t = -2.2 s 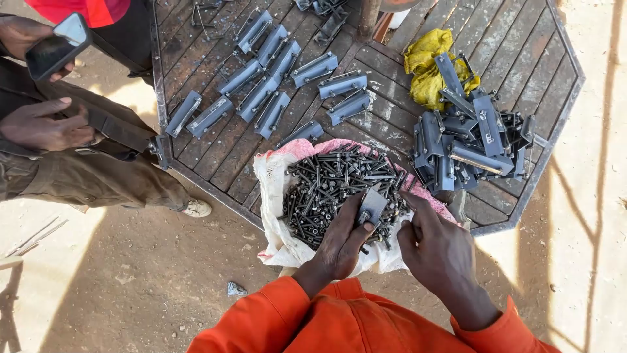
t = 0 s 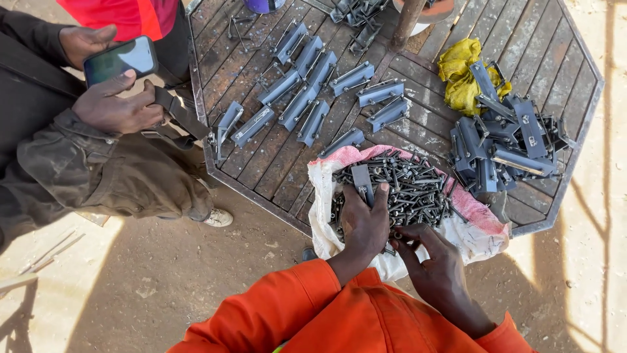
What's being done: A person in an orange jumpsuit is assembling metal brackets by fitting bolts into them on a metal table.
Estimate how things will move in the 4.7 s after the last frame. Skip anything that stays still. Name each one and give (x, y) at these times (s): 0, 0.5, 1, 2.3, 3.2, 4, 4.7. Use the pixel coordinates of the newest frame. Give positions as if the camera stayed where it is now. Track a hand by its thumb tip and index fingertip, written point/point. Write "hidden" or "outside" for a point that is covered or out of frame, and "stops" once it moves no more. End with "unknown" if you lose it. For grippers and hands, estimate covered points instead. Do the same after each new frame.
gray metal angle bracket with bolts: (362, 184) (378, 180) (380, 181) (387, 184) (383, 179) stops
left hand: (371, 215)/(379, 199) (398, 210)/(390, 184) (395, 208)/(397, 188) (400, 186)/(392, 192) (371, 186)/(380, 186) (372, 181)/(377, 188) (369, 183)/(375, 188)
right hand: (396, 244)/(398, 236) (421, 240)/(422, 230) (421, 242)/(420, 232) (419, 231)/(412, 235) (417, 236)/(408, 225) (413, 233)/(410, 224) (410, 231)/(406, 224)

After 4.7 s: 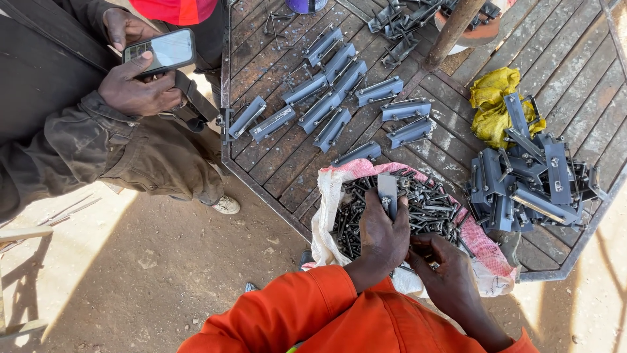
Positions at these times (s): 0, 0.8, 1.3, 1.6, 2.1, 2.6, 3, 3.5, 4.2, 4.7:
left hand: (376, 197)/(382, 204) (377, 202)/(382, 192) (362, 213)/(383, 202) (404, 213)/(408, 208) (389, 202)/(393, 200) (385, 204)/(388, 211) (400, 208)/(407, 203) (370, 213)/(386, 215) (402, 202)/(394, 209) (407, 208)/(397, 214)
right hand: (409, 254)/(406, 246) (414, 256)/(413, 244) (416, 253)/(414, 247) (413, 260)/(413, 250) (414, 263)/(414, 252) (417, 255)/(417, 262) (421, 250)/(420, 264) (416, 262)/(422, 259) stops

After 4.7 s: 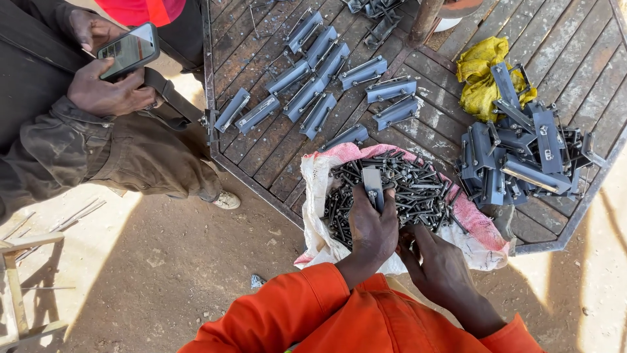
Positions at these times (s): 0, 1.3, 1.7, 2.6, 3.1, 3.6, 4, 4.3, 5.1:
gray metal angle bracket with bolts: (372, 187) (386, 196) (387, 197) (390, 195) (390, 215) (394, 230) (386, 240) (381, 217) (525, 132)
left hand: (391, 188)/(381, 196) (403, 202)/(391, 208) (407, 200)/(395, 206) (412, 194)/(399, 191) (398, 197)/(402, 196) (404, 220)/(410, 215) (396, 228)/(405, 225) (396, 210)/(380, 212) (426, 207)/(436, 219)
right hand: (399, 245)/(405, 238) (410, 241)/(421, 266) (415, 240)/(423, 261) (419, 240)/(426, 252) (427, 235)/(424, 234) (422, 215)/(417, 235) (420, 214)/(412, 251) (401, 238)/(407, 219) (514, 146)/(557, 119)

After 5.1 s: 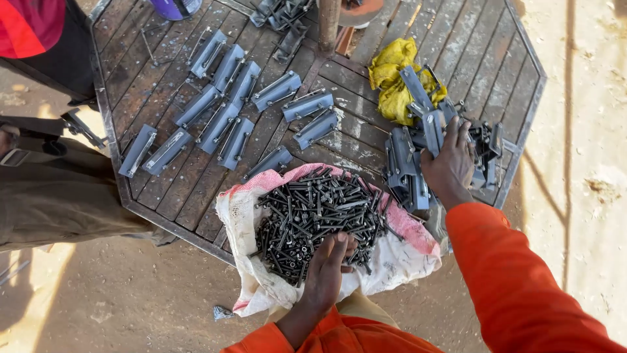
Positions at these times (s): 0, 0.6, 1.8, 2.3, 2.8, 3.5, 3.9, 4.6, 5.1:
gray metal angle bracket with bolts: (269, 163) (269, 163) (275, 164) (276, 163) (263, 142) (254, 232) (235, 268) (237, 283) (239, 280)
left hand: (338, 235)/(356, 241) (291, 199)/(290, 198) (273, 175)/(265, 159) (272, 180)/(268, 162) (268, 157)/(246, 136) (240, 218)/(261, 208) (227, 255)/(244, 249) (233, 266)/(245, 261) (237, 264)/(247, 259)
right hand: (424, 150)/(458, 119) (355, 194)/(374, 165) (347, 228)/(355, 213) (350, 232)/(357, 217) (355, 238)/(361, 227) (302, 265)/(314, 259) (289, 251)/(316, 253) (299, 246)/(312, 251) (301, 251)/(300, 255)

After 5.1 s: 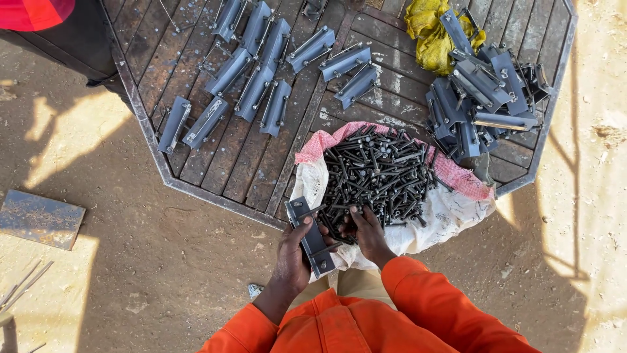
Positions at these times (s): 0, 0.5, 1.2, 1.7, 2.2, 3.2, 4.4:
gray metal angle bracket with bolts: (311, 236) (304, 237) (300, 242) (304, 245) (327, 234) (370, 204) (382, 198)
left hand: (309, 219)/(314, 216) (301, 220)/(305, 215) (296, 225)/(302, 221) (302, 226)/(309, 225) (334, 217)/(334, 220) (374, 184)/(369, 185) (399, 183)/(396, 184)
right hand: (352, 209)/(351, 213) (362, 216)/(354, 213) (361, 211)/(361, 211) (354, 209)/(359, 213) (359, 215)/(359, 218) (402, 183)/(392, 195) (428, 191)/(416, 184)

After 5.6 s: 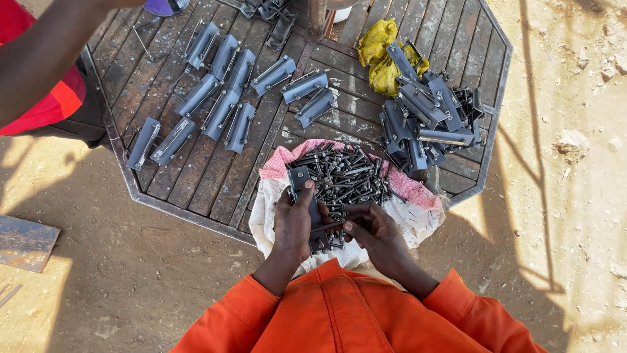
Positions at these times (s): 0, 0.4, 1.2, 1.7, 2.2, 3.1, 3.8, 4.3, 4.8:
gray metal angle bracket with bolts: (307, 204) (311, 204) (309, 201) (310, 195) (313, 194) (316, 199) (313, 201) (317, 212) (318, 217)
small metal nut: (344, 223) (345, 223) (346, 220) (345, 217) hidden hidden (349, 228) (350, 239) hidden
left hand: (308, 182)/(313, 193) (313, 181)/(317, 191) (312, 179)/(316, 191) (316, 173)/(317, 182) (317, 174)/(324, 183) (319, 179)/(328, 187) (317, 181)/(326, 191) (319, 190)/(330, 199) (323, 194)/(330, 200)
right hand: (348, 223)/(345, 215) (348, 219)/(340, 225) (354, 223)/(342, 213) (349, 210)/(344, 228) (344, 213)/(347, 221) (348, 213)/(351, 233) (347, 236)/(346, 221) (342, 254)/(346, 238) (349, 250)/(350, 245)

